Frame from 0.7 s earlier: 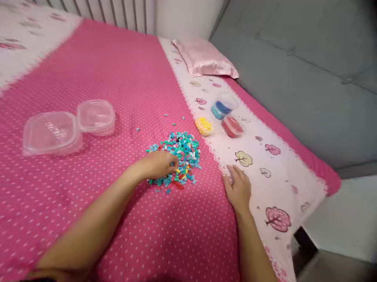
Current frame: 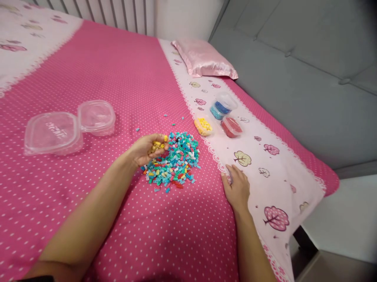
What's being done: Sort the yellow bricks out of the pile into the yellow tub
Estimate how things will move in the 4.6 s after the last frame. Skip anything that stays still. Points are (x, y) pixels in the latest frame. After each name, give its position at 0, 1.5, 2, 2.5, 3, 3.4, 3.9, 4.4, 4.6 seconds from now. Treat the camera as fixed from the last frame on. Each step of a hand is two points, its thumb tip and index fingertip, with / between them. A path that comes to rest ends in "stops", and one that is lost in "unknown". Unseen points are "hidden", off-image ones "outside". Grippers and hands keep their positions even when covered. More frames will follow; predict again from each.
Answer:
handful of yellow bricks: (158, 146) (203, 122) stops
pile of mixed-colour bricks: (176, 161) (176, 161) (176, 161) (176, 161) (176, 161) (176, 161) (176, 157) (169, 158) (166, 161)
left hand: (165, 140)/(166, 143) (202, 92)/(210, 97) unknown
right hand: (224, 174)/(227, 166) (224, 172)/(227, 164) (225, 172)/(226, 164) (224, 172)/(226, 164) (224, 172)/(226, 164) (224, 174)/(226, 166) (215, 168)/(218, 157) (180, 144)/(179, 137) (170, 150)/(164, 142)

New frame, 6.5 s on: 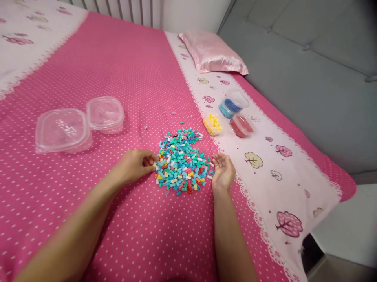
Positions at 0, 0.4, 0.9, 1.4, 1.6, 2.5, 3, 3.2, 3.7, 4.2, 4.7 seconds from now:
handful of yellow bricks: hidden (151, 160) (143, 149) hidden hidden (158, 155) (155, 150) (150, 146) (144, 151) hidden hidden
left hand: (158, 167)/(159, 164) (153, 164)/(155, 162) (146, 151)/(147, 147) (161, 158)/(165, 151) (159, 157)/(162, 151) (157, 156)/(157, 154) (156, 151)/(154, 153) (150, 151)/(149, 152) (139, 146)/(144, 146) (160, 156)/(160, 154) (159, 158)/(162, 153)

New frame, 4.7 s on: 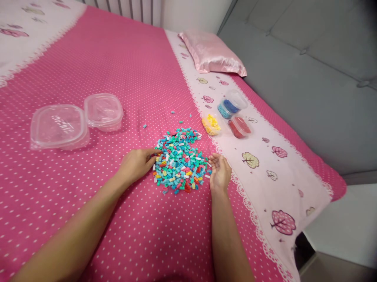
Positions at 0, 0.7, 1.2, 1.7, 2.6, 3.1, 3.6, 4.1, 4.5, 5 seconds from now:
handful of yellow bricks: hidden (154, 155) (142, 149) (138, 148) (149, 149) (154, 150) (142, 150) (144, 154) (148, 151) (154, 147)
left hand: (158, 157)/(160, 152) (158, 156)/(156, 155) (149, 147)/(147, 145) (135, 142)/(140, 140) (160, 160)/(160, 158) (160, 155)/(159, 154) (146, 146)/(148, 141) (153, 143)/(157, 143) (167, 146)/(169, 141) (170, 150)/(170, 146)

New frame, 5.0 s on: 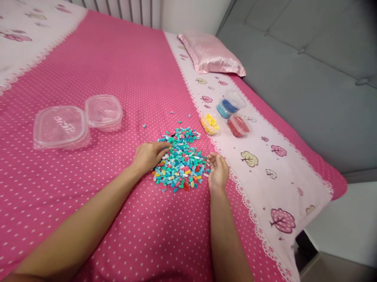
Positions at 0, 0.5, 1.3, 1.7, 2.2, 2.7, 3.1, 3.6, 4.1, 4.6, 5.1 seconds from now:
handful of yellow bricks: (152, 147) (157, 143) (137, 141) (145, 145) (151, 152) (156, 160) (161, 167) (143, 153) (146, 148) (145, 147) (149, 147)
left hand: (168, 149)/(169, 146) (164, 146)/(163, 144) (140, 131)/(141, 134) (154, 139)/(157, 143) (163, 176)/(168, 176) (158, 174)/(165, 175) (163, 172)/(165, 172) (155, 148)/(156, 145) (148, 144)/(151, 138) (163, 152)/(160, 154) (163, 163)/(162, 164)

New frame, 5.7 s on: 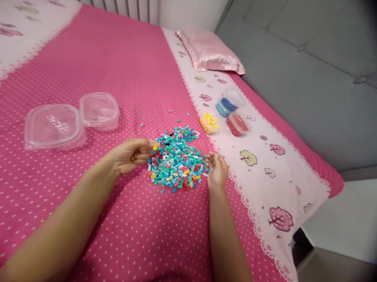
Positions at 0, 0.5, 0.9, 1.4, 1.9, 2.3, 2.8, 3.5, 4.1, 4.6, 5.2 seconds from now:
handful of yellow bricks: (153, 147) (144, 147) (148, 154) (152, 161) (157, 168) (138, 148) (143, 148) hidden hidden (167, 159) (146, 147)
left hand: (154, 148)/(148, 149) (148, 142)/(151, 142) (154, 145)/(149, 153) (149, 180)/(158, 180) (158, 175)/(159, 174) (151, 143)/(146, 143) (146, 138)/(154, 143) (168, 183)/(174, 180) (173, 183)/(174, 185) (167, 162)/(166, 162) (151, 142)/(152, 140)

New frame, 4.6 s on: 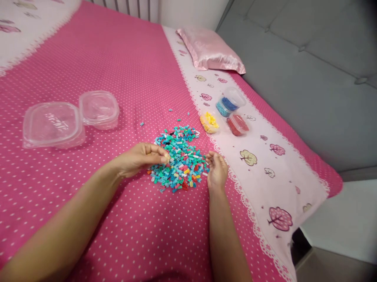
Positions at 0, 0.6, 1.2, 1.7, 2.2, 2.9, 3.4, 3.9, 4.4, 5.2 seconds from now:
handful of yellow bricks: (167, 158) (146, 146) (142, 151) hidden hidden (152, 152) (152, 158) hidden hidden (147, 152)
left hand: (167, 161)/(166, 162) (150, 141)/(152, 139) (158, 142)/(156, 147) (171, 168)/(176, 167) (164, 167)/(168, 167) (171, 155)/(168, 155) (160, 153)/(165, 150) (178, 176)/(179, 176) (176, 175)/(176, 177) (154, 147)/(157, 145)

